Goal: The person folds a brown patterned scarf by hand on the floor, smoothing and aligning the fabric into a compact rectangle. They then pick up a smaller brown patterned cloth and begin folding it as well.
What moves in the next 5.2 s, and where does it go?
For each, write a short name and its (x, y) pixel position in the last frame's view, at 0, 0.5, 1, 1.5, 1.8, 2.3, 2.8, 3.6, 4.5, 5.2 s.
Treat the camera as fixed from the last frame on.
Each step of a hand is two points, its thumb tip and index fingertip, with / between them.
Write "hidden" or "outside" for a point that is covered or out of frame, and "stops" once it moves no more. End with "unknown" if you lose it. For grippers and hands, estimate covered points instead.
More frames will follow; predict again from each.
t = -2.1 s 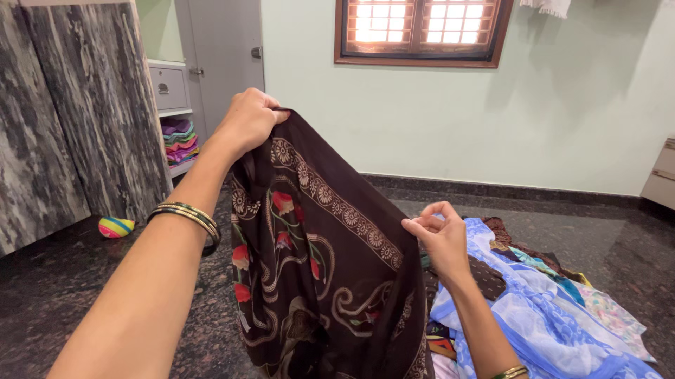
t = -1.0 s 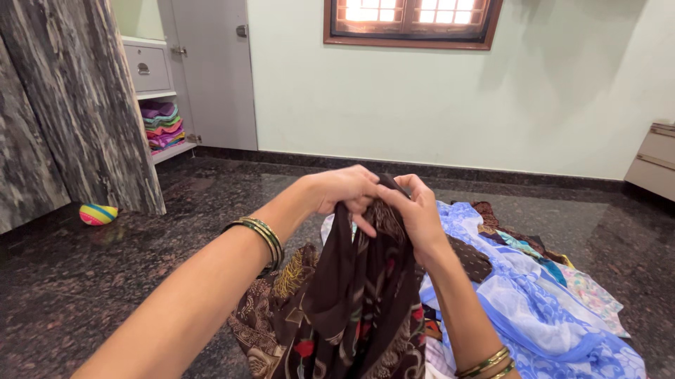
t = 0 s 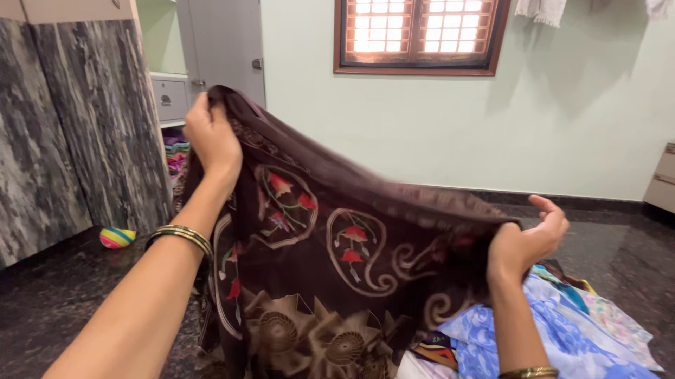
brown floral patterned scarf: (327, 258) (333, 290) (323, 290) (320, 282) (321, 282) (317, 276) (313, 277) (314, 280) (311, 272) (326, 278)
left hand: (217, 99)/(220, 102) (352, 155)/(355, 156) (352, 140)/(348, 154) (341, 124)/(339, 143) (337, 119)/(337, 138) (313, 111)/(317, 125) (308, 108)/(310, 121) (321, 107)/(322, 123) (305, 105)/(306, 119) (337, 99)/(332, 120)
right hand: (515, 228)/(526, 203) (373, 236)/(376, 225) (358, 245)/(386, 233) (367, 252)/(375, 240) (372, 253)/(381, 245) (377, 248)/(380, 241) (381, 246)/(381, 240) (354, 253)/(368, 244) (381, 237)/(390, 243) (361, 254)/(368, 249)

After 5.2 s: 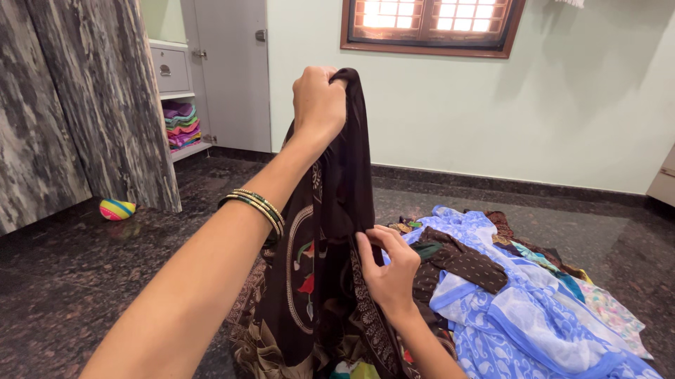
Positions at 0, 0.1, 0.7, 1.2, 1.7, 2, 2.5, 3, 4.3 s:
brown floral patterned scarf: (327, 258) (328, 254) (314, 248) (323, 233) (332, 297) (342, 297) (305, 256) (296, 258) (314, 257)
left hand: (342, 76)/(336, 98) (345, 72)/(340, 93) (298, 73)/(288, 96) (301, 64)/(291, 80) (332, 180)/(337, 181) (388, 208)/(363, 208) (237, 80)/(255, 94) (339, 99)/(333, 108) (346, 89)/(336, 99)
right hand: (362, 236)/(369, 231) (362, 231)/(373, 226) (387, 213)/(389, 208) (405, 189)/(408, 181) (391, 213)/(384, 215) (386, 190)/(378, 195) (373, 267)/(377, 255) (351, 252)/(356, 240) (373, 221)/(375, 212)

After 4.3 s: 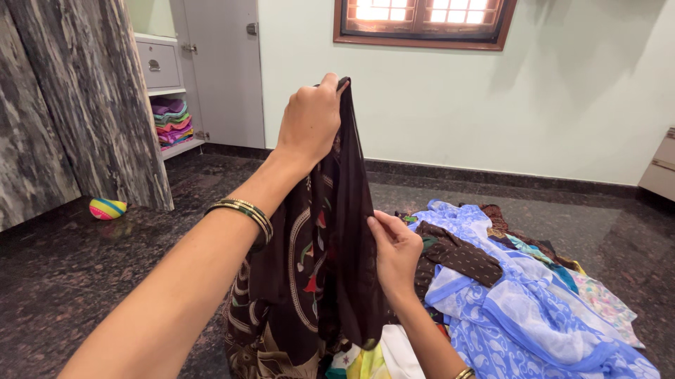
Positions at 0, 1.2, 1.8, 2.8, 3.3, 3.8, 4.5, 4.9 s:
brown floral patterned scarf: (311, 258) (314, 271) (316, 258) (319, 250) (317, 249) (327, 307) (310, 312) (298, 260)
left hand: (342, 84)/(332, 95) (361, 94)/(357, 99) (343, 88)/(338, 96) (345, 79)/(339, 91) (316, 84)/(307, 101) (367, 175)/(363, 197) (344, 143)/(340, 180) (248, 72)/(265, 116)
right hand: (371, 220)/(373, 210) (355, 225)/(367, 221) (372, 219)/(375, 222) (373, 218)/(378, 216) (386, 210)/(392, 200) (370, 217)/(366, 223) (338, 237)/(338, 222) (357, 238)/(364, 230)

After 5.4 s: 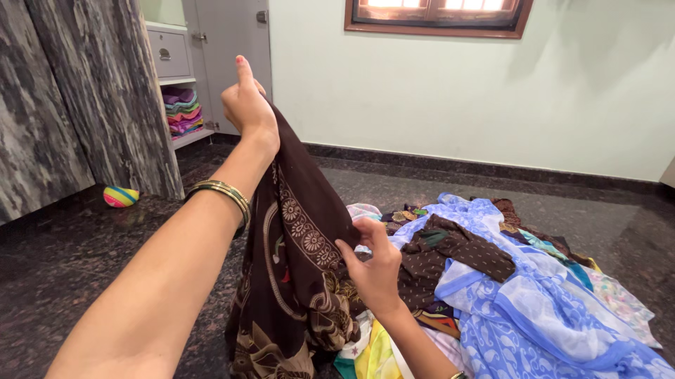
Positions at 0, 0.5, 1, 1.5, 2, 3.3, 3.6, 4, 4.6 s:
brown floral patterned scarf: (295, 253) (296, 257) (308, 288) (314, 331) (314, 330) (305, 327) (300, 325) (300, 321) (307, 297)
left hand: (237, 57)/(252, 104) (256, 51)/(267, 100) (338, 107)/(322, 149) (342, 224)/(318, 251) (342, 228)/(316, 256) (321, 217)/(298, 244) (321, 213)/(297, 240) (306, 197)/(283, 227) (292, 169)/(273, 196)
right hand: (339, 240)/(356, 222) (344, 243)/(354, 237) (364, 265)/(362, 260) (370, 325)/(372, 315) (371, 335)/(374, 324) (398, 304)/(401, 303) (398, 301)/(400, 298) (392, 289)/(389, 285) (396, 272)/(397, 265)

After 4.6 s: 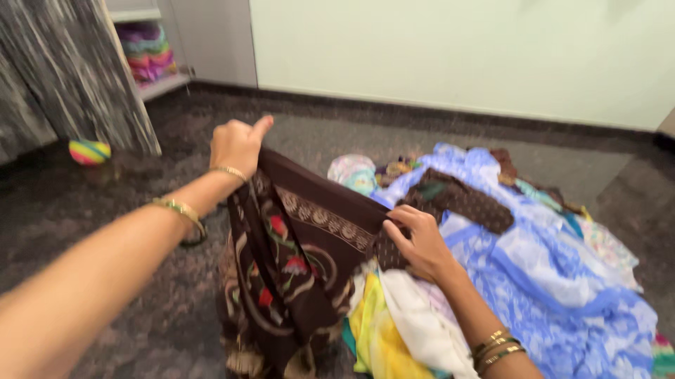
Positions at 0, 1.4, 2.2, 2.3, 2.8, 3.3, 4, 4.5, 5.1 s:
brown floral patterned scarf: (295, 258) outside (343, 249) (329, 278) (323, 298) (323, 296) (324, 300) (326, 301) (289, 253)
left hand: (270, 119)/(251, 151) outside (308, 104)/(306, 128) (311, 149)/(319, 169) (345, 205)/(351, 201) (363, 223)/(353, 216) (367, 224)/(359, 219) (358, 222)/(356, 215) (296, 153)/(300, 143)
right hand: (389, 227)/(390, 221) outside (382, 167)/(391, 163) (355, 201)/(364, 202) (372, 227)/(378, 227) (372, 227)/(385, 228) (373, 225)/(386, 221) (376, 232)/(376, 209) (199, 276)/(195, 265)

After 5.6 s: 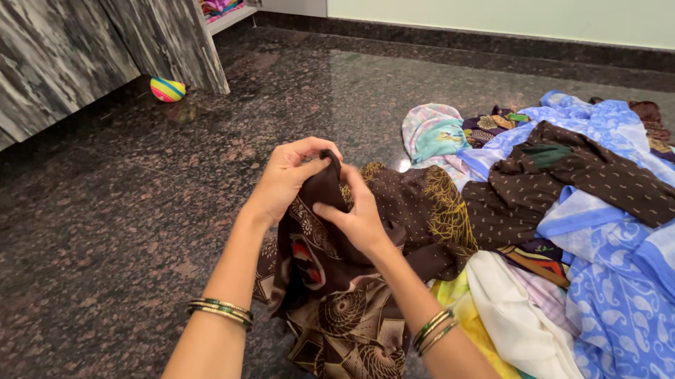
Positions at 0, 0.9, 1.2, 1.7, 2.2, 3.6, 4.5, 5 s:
brown floral patterned scarf: (337, 268) (309, 209) (326, 234) (325, 264) (330, 215) outside (423, 269) (399, 300)
left hand: (329, 159)/(336, 157) (25, 90)/(4, 84) (149, 122)/(144, 110) (237, 42)/(239, 25) (142, 0)/outside outside (450, 50)/(456, 99) (438, 63)/(438, 114)
right hand: (318, 207)/(329, 172) (492, 134)/(494, 132) (462, 254)/(465, 245) (343, 272)/(372, 214) (456, 196)/(455, 203) unknown

